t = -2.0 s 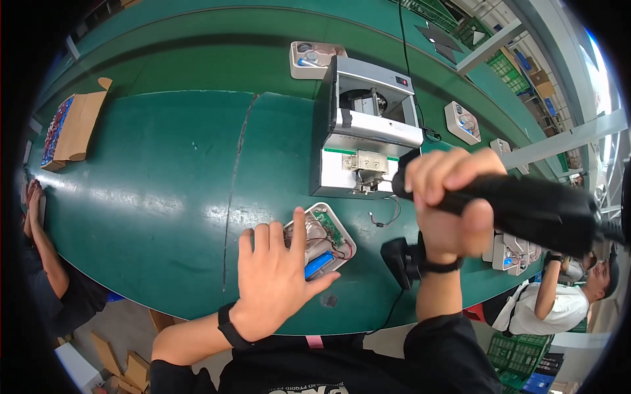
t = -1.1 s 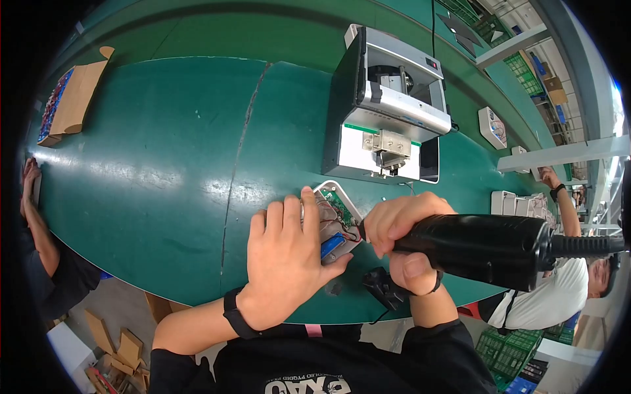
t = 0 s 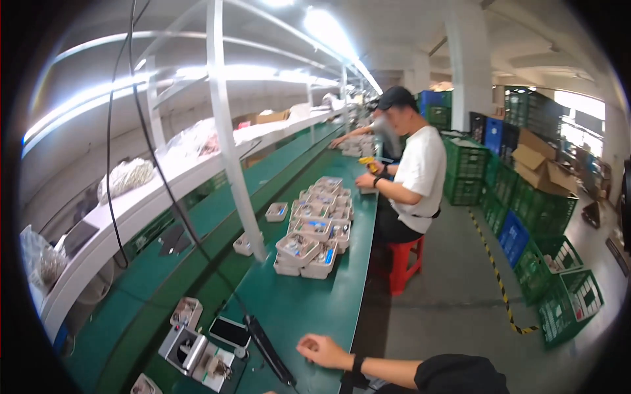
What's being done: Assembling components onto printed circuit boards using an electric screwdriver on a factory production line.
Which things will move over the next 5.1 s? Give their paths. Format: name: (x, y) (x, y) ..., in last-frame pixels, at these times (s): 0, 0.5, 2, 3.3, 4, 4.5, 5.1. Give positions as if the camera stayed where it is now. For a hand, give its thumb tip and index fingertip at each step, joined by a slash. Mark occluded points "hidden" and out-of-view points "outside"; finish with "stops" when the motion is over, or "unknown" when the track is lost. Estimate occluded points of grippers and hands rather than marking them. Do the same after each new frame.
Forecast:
black electric screwdriver: (269, 351) (269, 351) (269, 351) (269, 351) (280, 315) (255, 316) (221, 344)
right hand: (297, 348)/(300, 350) (308, 347)/(312, 348) outside (258, 367)/(257, 353) (267, 314)/(266, 322) (232, 331)/(239, 330) (207, 366)/(215, 362)

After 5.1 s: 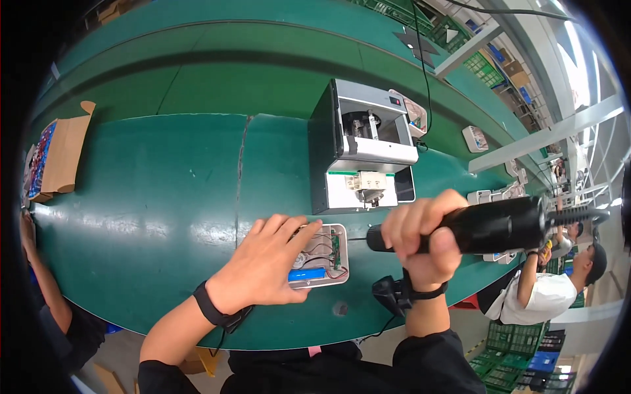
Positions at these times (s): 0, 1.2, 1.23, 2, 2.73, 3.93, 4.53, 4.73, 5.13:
black electric screwdriver: (463, 229) (455, 247) (450, 250) (455, 236) (408, 218) stops
white plastic housing with circuit board and blue battery: (315, 255) (324, 249) (325, 250) (320, 263) (336, 99) stops
left hand: (300, 290)/(314, 226) (329, 282)/(311, 219) (330, 283)/(311, 220) (272, 292)/(278, 220) (340, 292)/(332, 285) (338, 276)/(328, 270) (410, 368)/(415, 356) unknown
right hand: (435, 231)/(430, 228) (432, 256)/(424, 246) (427, 257)/(420, 247) (435, 233)/(422, 232) (438, 251)/(433, 252) (439, 241)/(436, 248) (417, 295)/(420, 291) (414, 293)/(415, 287) (425, 306)/(419, 297)

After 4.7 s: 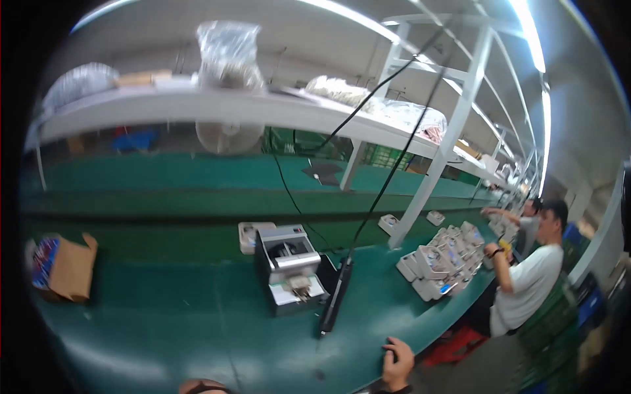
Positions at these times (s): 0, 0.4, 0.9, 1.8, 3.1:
left hand: (308, 388)/(348, 373) (125, 306)/(199, 324) (219, 223)/(224, 231) (243, 273)/(242, 275) (143, 352)/(115, 343)
right hand: (390, 353)/(388, 348) (403, 357)/(395, 353) (375, 323)/(379, 308) (343, 305)/(343, 280) (362, 290)/(359, 285)

